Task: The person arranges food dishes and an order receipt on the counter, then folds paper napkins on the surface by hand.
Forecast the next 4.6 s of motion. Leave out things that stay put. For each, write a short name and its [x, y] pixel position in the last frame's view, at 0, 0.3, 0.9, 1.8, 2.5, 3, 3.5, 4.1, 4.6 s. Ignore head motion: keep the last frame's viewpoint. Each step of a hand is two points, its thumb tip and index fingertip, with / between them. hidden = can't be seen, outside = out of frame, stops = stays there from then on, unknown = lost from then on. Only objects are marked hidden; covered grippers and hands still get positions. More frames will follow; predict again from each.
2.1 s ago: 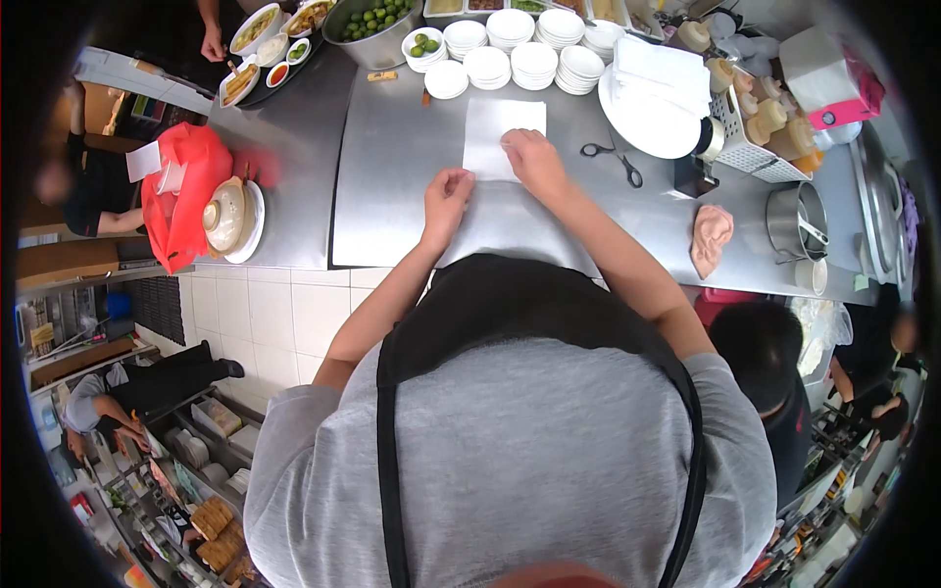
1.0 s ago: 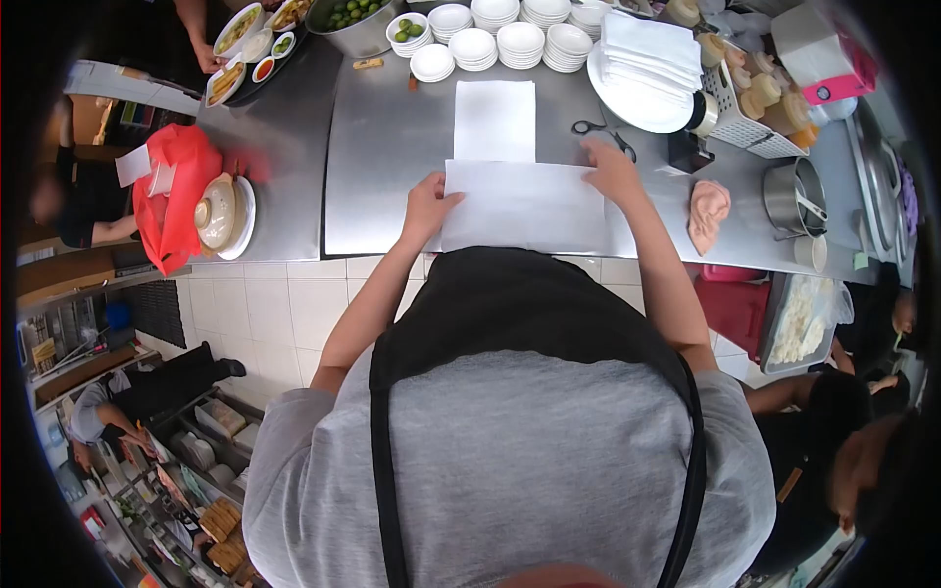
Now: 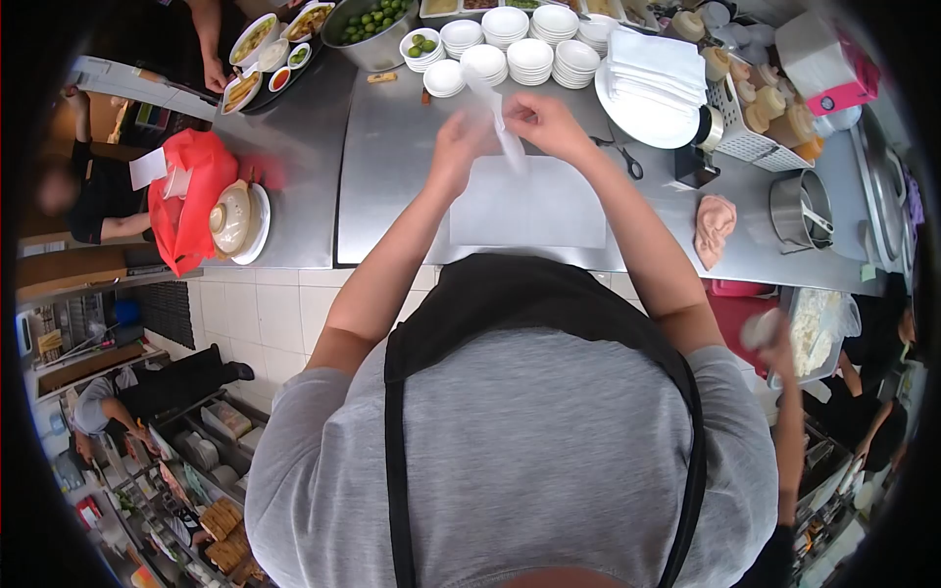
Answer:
white paper napkin: [497, 121] [494, 121] [530, 114] [547, 192] [544, 210] [538, 217] stops
white paper napkin: hidden hidden hidden [546, 130] [546, 130] [538, 121] [515, 124] [511, 120] [505, 118]
left hand: [482, 109]/[489, 105] [476, 110]/[483, 105] [485, 102]/[442, 83] [475, 172]/[472, 158] [476, 180]/[463, 155] [526, 230]/[539, 197] [502, 140]/[504, 125] [496, 121]/[509, 119] [499, 119]/[500, 120]
right hand: [505, 119]/[505, 110] [496, 111]/[499, 106] [552, 53]/[555, 50] [618, 182]/[630, 167] [606, 200]/[621, 177] [545, 122]/[548, 116] [538, 117]/[539, 113] [506, 123]/[519, 101] [501, 135]/[512, 110]

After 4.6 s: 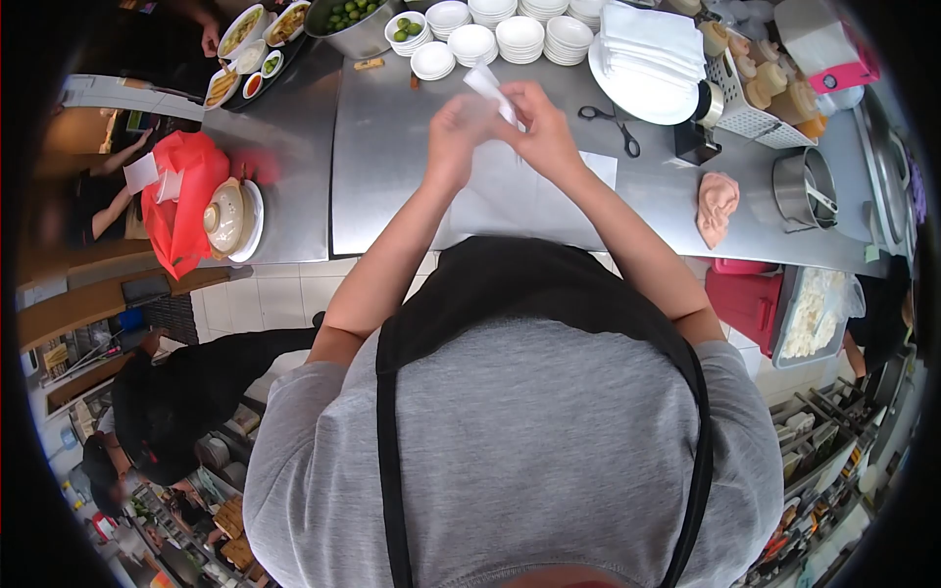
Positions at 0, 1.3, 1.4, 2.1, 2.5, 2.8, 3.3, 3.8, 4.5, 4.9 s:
white paper napkin: [494, 98] [452, 132] [458, 127] [489, 111] [492, 107] [480, 80] [469, 116] [463, 122] [449, 100] [421, 97]
left hand: [488, 100]/[489, 100] [403, 102]/[429, 79] [396, 95]/[421, 75] [489, 128]/[486, 98] [483, 119]/[486, 108] [415, 91]/[421, 83] [411, 87]/[421, 80] [381, 85]/[392, 71] [461, 57]/[463, 17] [404, 33]/outside
right hand: [491, 116]/[502, 90] [507, 88]/[510, 66] [506, 101]/[498, 90] [519, 101]/[509, 98] [505, 117]/[507, 119] [571, 110]/[562, 105] [574, 80]/[578, 62] [504, 76]/[500, 38] [490, 38]/[475, 22] [487, 62]/[492, 51]

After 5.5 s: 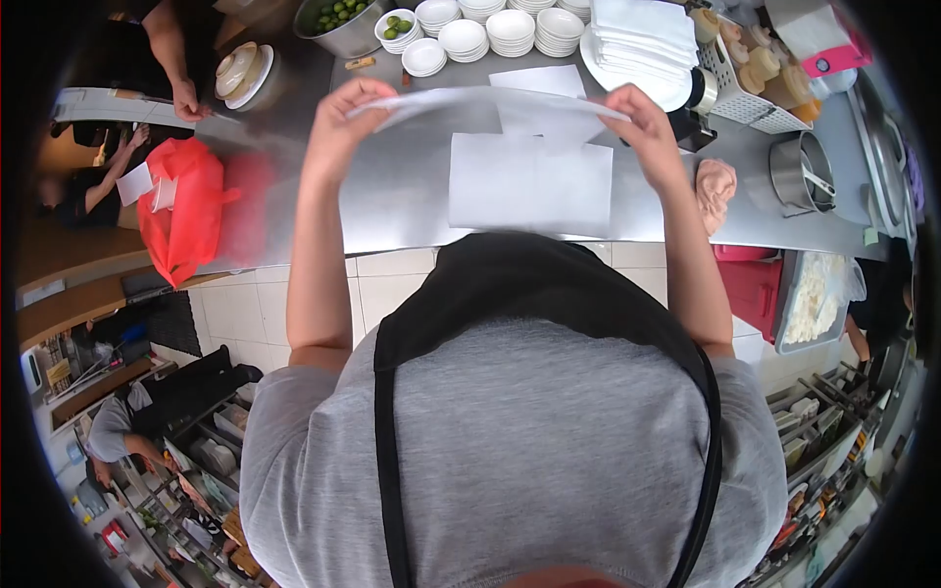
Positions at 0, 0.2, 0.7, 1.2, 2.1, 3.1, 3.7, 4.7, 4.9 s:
white paper napkin: [493, 106] [515, 164] [532, 186] [534, 182] [534, 204] stops
white paper napkin: [540, 91] [540, 91] [540, 91] [540, 91] [508, 114] [518, 136] [514, 126] [506, 103] [515, 108]
left hand: [389, 107]/[392, 92] [422, 129]/[425, 107] [465, 151]/[455, 129] [461, 141]/[449, 115] [472, 101]/[479, 89] [509, 128]/[511, 110] [503, 124]/[501, 108] [430, 99]/[430, 93] [433, 108]/[432, 89]
right hand: [603, 113]/[603, 106] [617, 142]/[620, 144] [604, 171]/[615, 160] [606, 157]/[617, 143] [549, 104]/[533, 101] [524, 112]/[539, 81] [526, 111]/[537, 85] [621, 85]/[619, 83] [632, 106]/[636, 97]

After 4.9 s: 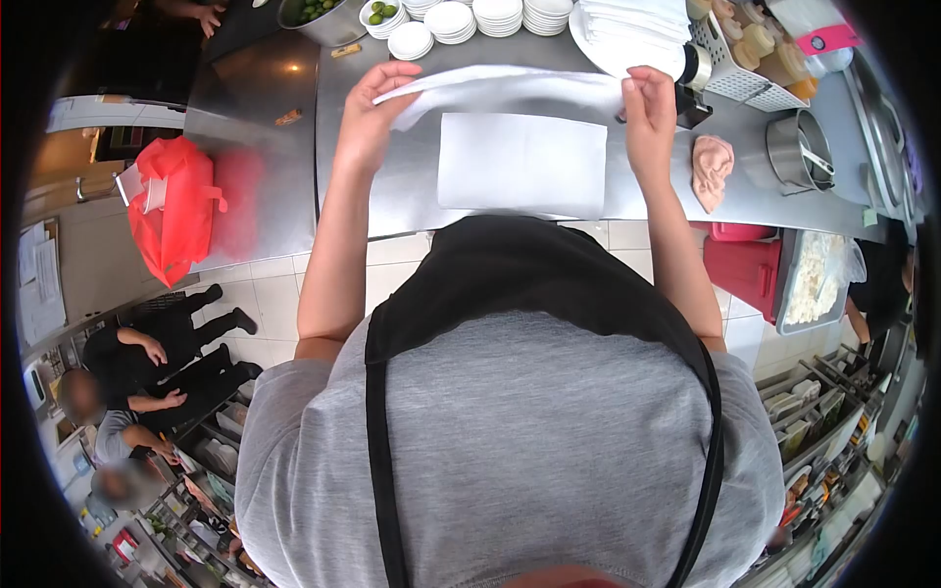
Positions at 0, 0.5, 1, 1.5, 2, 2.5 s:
white paper napkin: [503, 84] [521, 156] [522, 163] stops
left hand: [419, 87]/[417, 68] [452, 132]/[443, 111] [448, 129]/[434, 110] [535, 158]/[537, 120] [554, 132]/[553, 96] [541, 88]/[536, 84]
right hand: [624, 78]/[628, 69] [611, 132]/[614, 121] [600, 124]/[606, 113] [545, 153]/[562, 118] [623, 112]/[628, 101] [578, 98]/[577, 83]

